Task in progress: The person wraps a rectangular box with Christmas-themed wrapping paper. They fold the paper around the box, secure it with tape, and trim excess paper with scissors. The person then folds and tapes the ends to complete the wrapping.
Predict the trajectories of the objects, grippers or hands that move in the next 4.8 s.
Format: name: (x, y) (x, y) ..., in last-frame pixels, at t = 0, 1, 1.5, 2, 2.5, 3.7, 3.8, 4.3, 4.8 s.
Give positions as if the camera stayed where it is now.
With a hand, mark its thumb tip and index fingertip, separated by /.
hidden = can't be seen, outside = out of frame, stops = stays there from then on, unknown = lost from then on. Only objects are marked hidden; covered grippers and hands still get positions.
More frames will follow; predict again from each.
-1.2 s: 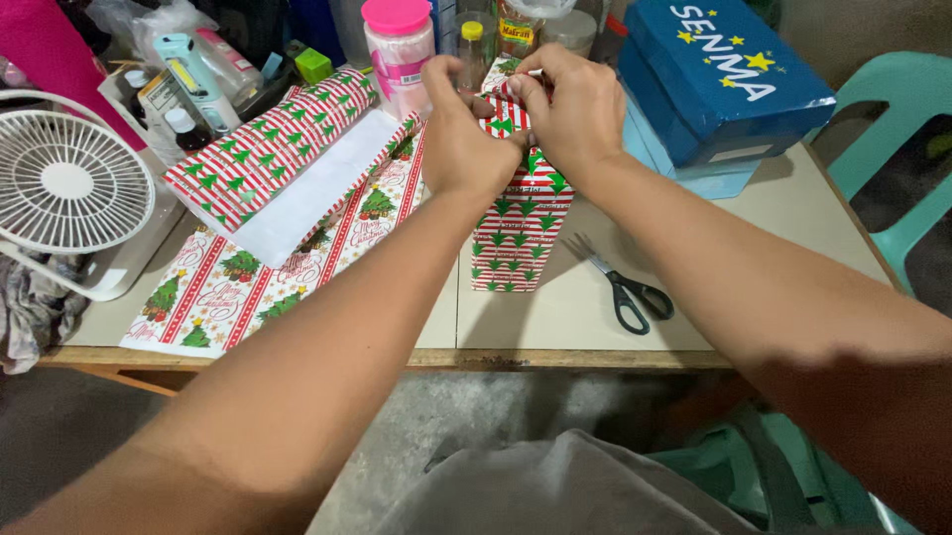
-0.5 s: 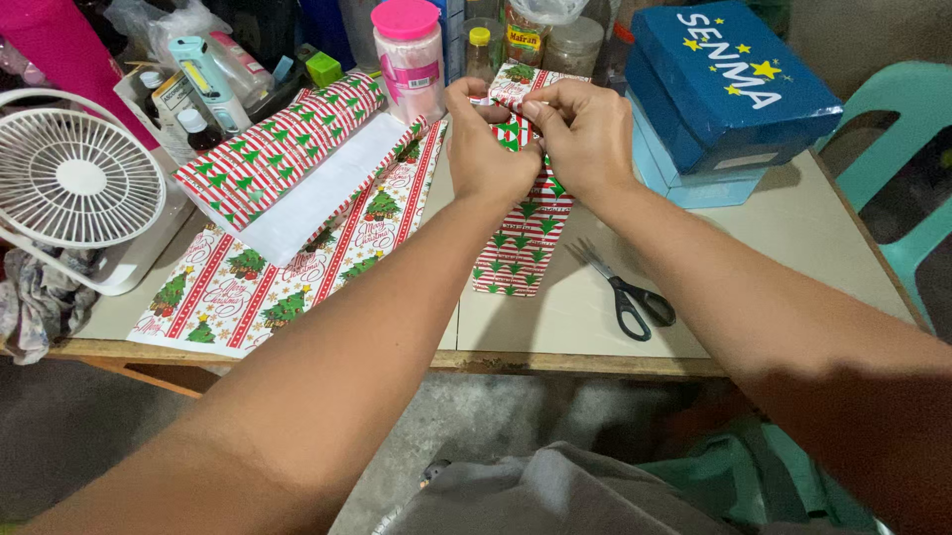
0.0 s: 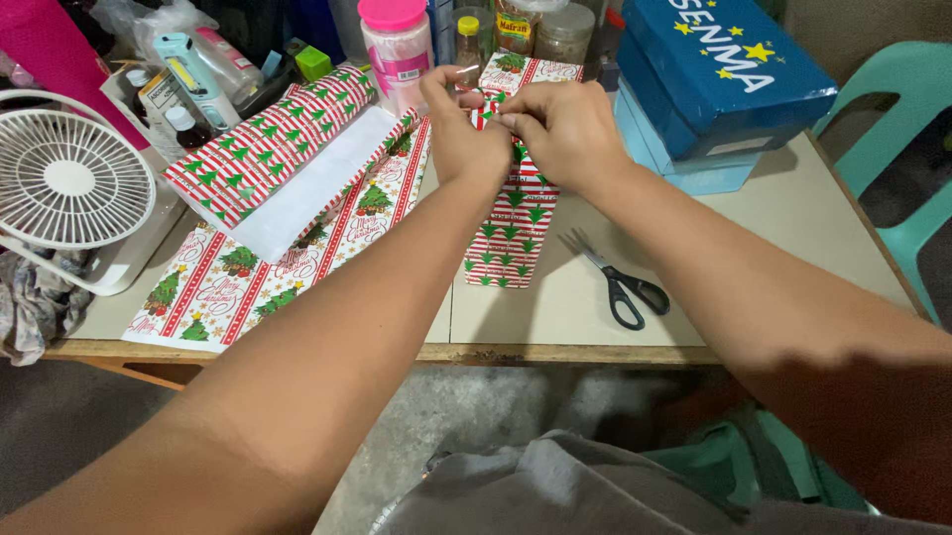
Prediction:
left hand: (496, 125)/(458, 75) (502, 127)/(479, 66) (516, 119)/(471, 23) (527, 133)/(487, 41) (535, 132)/(456, 70) (531, 138)/(492, 47) (533, 138)/(489, 33) (534, 138)/(495, 42) (533, 149)/(468, 107)
right hand: (510, 119)/(507, 112) (573, 83)/(555, 104) (557, 119)/(571, 135) (548, 129)/(548, 123) (537, 127)/(553, 138) (516, 36)/(516, 41) (519, 28)/(523, 29) (556, 133)/(549, 88) (542, 141)/(564, 88)

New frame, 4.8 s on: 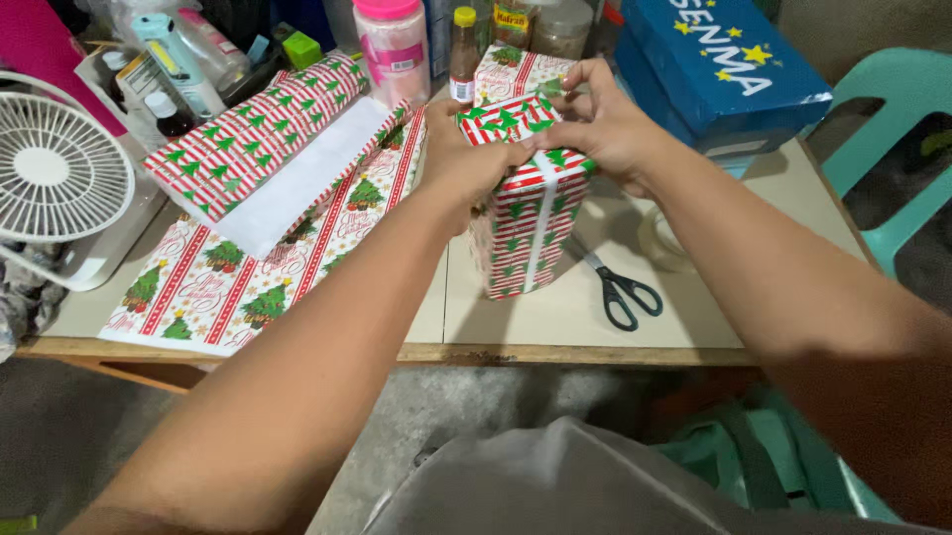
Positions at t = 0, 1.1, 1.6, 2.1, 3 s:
left hand: (529, 147)/(463, 104) (523, 144)/(462, 77) (521, 145)/(460, 78) (521, 147)/(460, 79) (508, 132)/(471, 76)
right hand: (538, 139)/(561, 86) (537, 96)/(538, 97) (532, 111)/(535, 110) (522, 122)/(544, 121) (527, 114)/(550, 102)

